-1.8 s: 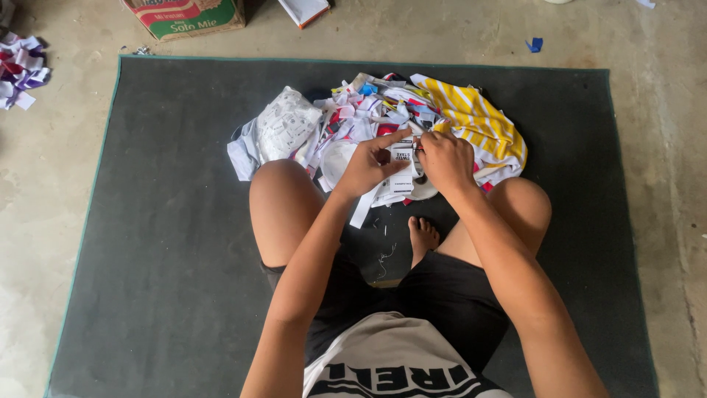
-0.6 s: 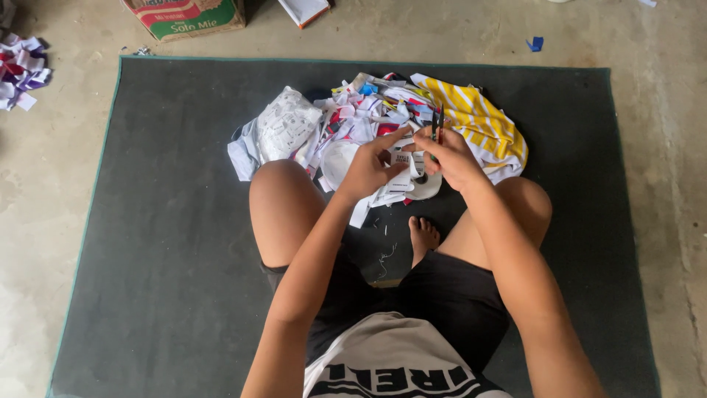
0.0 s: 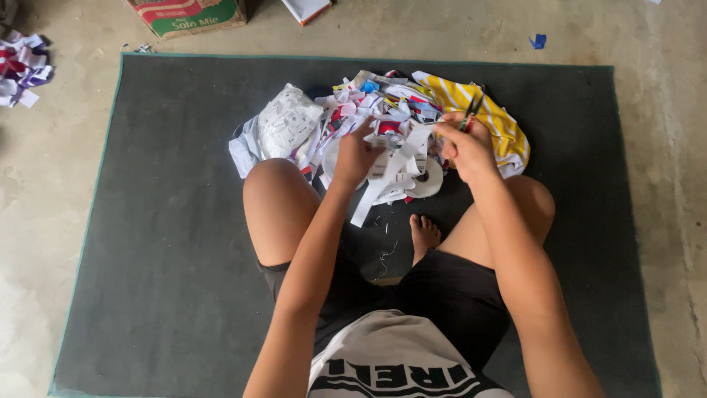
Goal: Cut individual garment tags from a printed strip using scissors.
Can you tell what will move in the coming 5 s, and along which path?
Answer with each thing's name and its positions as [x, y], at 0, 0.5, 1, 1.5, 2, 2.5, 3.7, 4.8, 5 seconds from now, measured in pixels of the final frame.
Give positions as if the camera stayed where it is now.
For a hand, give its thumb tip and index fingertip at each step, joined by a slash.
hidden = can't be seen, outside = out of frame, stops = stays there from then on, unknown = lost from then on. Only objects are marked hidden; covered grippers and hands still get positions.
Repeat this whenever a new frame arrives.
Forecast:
small scissors (thread snips): [470, 113] [498, 110] [472, 115] [441, 134] [425, 148] [435, 136] [432, 143] stops
white printed tag strip: [392, 171] [410, 173] [395, 182] [385, 177] [377, 178] [384, 181] [382, 187] stops
white printed garment tag: hidden hidden hidden hidden [389, 134] [400, 148] [406, 157] [407, 165] [408, 165]
left hand: [383, 152]/[374, 118] [357, 154]/[348, 136] [414, 137]/[410, 127] [403, 140]/[398, 104] [395, 130]/[387, 94] [401, 152]/[400, 101] [409, 155]/[414, 122] [412, 161]/[420, 129] [412, 160]/[419, 129]
right hand: [437, 126]/[444, 119] [463, 115]/[471, 109] [438, 128]/[446, 120] [415, 150]/[419, 134] [405, 164]/[406, 155] [415, 145]/[415, 140] [437, 145]/[444, 152] [435, 146]/[436, 147] [435, 144]/[437, 146]

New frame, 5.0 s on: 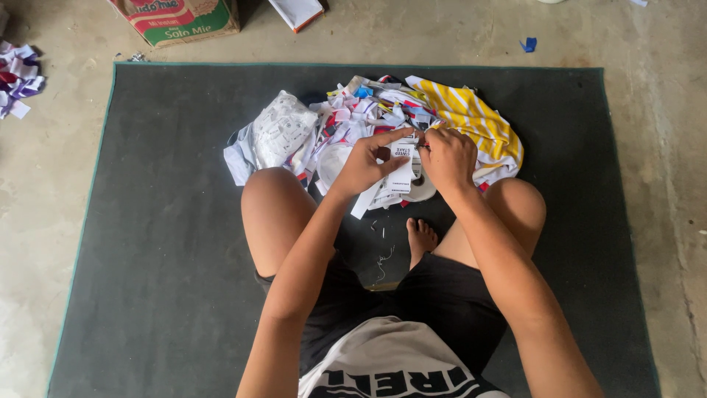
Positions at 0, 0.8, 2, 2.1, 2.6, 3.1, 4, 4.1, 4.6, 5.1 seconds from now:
small scissors (thread snips): [422, 145] [422, 145] [421, 144] [421, 144] [420, 144] [442, 127] [477, 115] [476, 116] [468, 118] [462, 121]
white printed tag strip: [379, 190] [379, 190] [379, 190] [379, 191] [380, 191] [381, 190] [408, 167] [405, 167] [406, 169] [396, 163]
left hand: [406, 161]/[412, 130] [406, 162]/[413, 129] [408, 163]/[415, 133] [408, 163]/[415, 132] [409, 162]/[415, 131] [407, 161]/[412, 126] [348, 163]/[348, 158] [342, 167]/[339, 164] [341, 171]/[339, 169] [343, 173]/[341, 168]
right hand: [429, 145]/[431, 146] [427, 144]/[430, 146] [427, 145]/[429, 146] [426, 144]/[427, 147] [425, 144]/[425, 144] [418, 128]/[424, 142] [445, 119]/[448, 123] [443, 120]/[446, 123] [440, 124]/[443, 126] [430, 128]/[431, 130]

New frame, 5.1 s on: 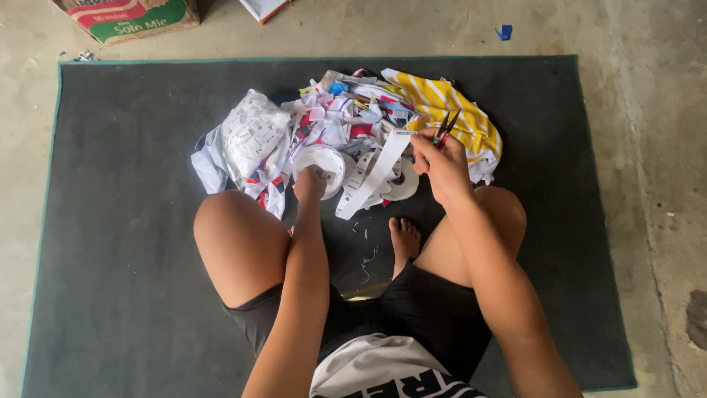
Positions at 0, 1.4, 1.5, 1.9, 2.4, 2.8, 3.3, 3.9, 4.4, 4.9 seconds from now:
small scissors (thread snips): [444, 129] [451, 131] [449, 131] [419, 145] [402, 162] [411, 153] stops
white printed tag strip: [378, 175] [378, 181] [377, 184] [361, 189] [359, 194] [367, 206] [374, 210] stops
white printed garment tag: hidden hidden hidden hidden [368, 158] [381, 176] [390, 186] stops
left hand: [324, 178]/[321, 173] [358, 127]/[354, 121] [384, 135]/[380, 113] [380, 153]/[371, 122] [364, 155]/[360, 125] [379, 166]/[382, 135] [398, 179]/[399, 148] stops
right hand: [412, 137]/[413, 138] [419, 137]/[421, 139] [419, 137]/[420, 138] [395, 160]/[397, 159] [393, 179]/[400, 177] [402, 163]/[417, 161] [413, 157]/[419, 157] stops

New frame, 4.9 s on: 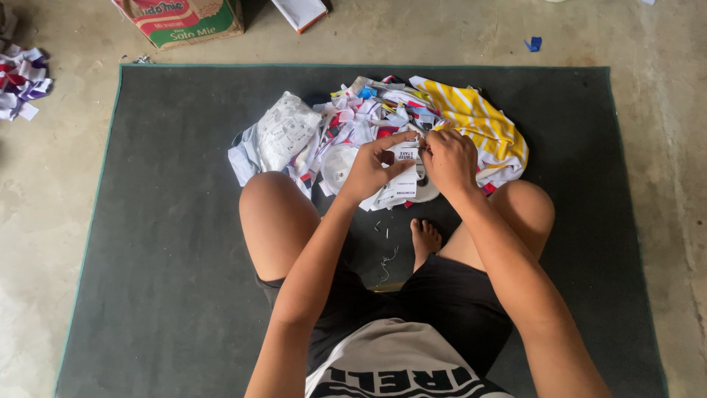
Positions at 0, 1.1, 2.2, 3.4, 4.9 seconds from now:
small scissors (thread snips): [425, 147] [425, 147] [432, 136] [475, 120] [469, 126]
white printed tag strip: [389, 192] [389, 193] [383, 196] [408, 164] [400, 163]
left hand: [413, 165]/[415, 133] [414, 165]/[417, 134] [409, 163]/[411, 130] [344, 159]/[345, 158] [339, 166]/[335, 161]
right hand: [426, 148]/[431, 150] [426, 149]/[430, 149] [424, 141]/[438, 143] [440, 126]/[447, 129] [434, 136]/[439, 138]

